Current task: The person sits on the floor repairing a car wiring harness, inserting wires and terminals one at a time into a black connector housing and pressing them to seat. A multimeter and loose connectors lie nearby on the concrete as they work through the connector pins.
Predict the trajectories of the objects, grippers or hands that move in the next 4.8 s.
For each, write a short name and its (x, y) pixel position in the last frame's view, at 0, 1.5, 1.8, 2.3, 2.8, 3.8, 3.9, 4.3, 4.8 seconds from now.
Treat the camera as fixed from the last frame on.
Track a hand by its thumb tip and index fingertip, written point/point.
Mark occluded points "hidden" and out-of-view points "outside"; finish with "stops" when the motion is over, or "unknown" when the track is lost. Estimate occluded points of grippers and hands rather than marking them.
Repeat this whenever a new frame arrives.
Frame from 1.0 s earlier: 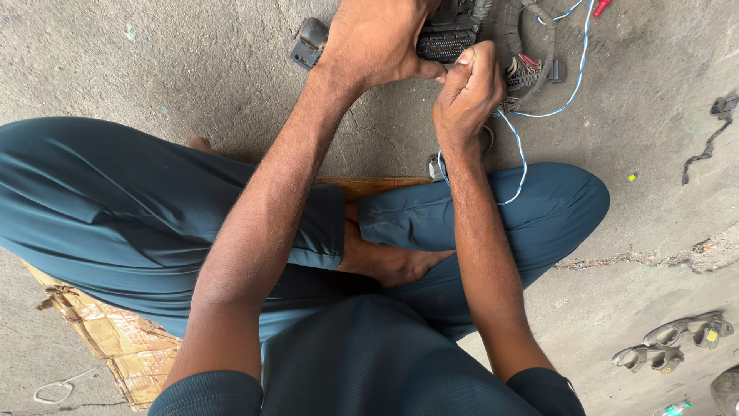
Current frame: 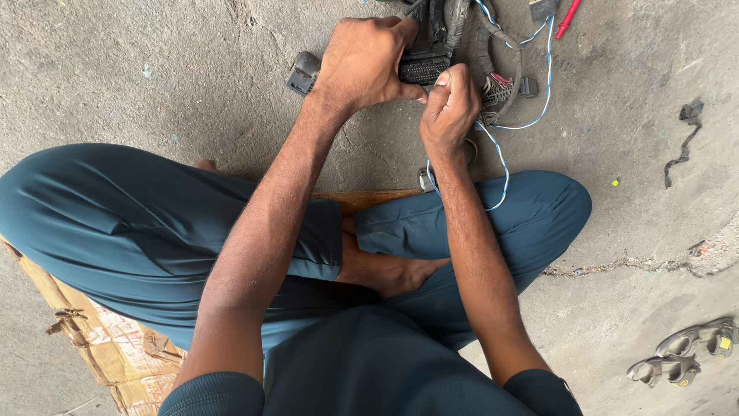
left hand: (418, 101)/(399, 43) (421, 88)/(402, 40) (418, 100)/(400, 45) (422, 94)/(401, 41) (420, 94)/(402, 41) (426, 91)/(402, 40) (429, 90)/(404, 37) (430, 86)/(403, 37) (425, 92)/(406, 37)

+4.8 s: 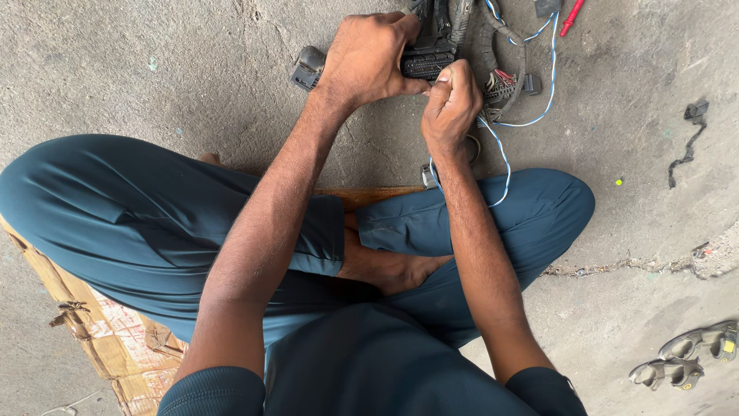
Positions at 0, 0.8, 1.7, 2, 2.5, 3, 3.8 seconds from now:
left hand: (429, 88)/(410, 33) (431, 91)/(409, 32) (417, 76)/(408, 40) (418, 71)/(405, 37) (420, 72)/(407, 35) (418, 72)/(410, 37) (426, 70)/(414, 34)
right hand: (446, 69)/(444, 83) (441, 73)/(442, 84) (431, 71)/(434, 79) (434, 72)/(435, 83) (436, 76)/(440, 84) (422, 73)/(431, 79) (434, 75)/(436, 84)

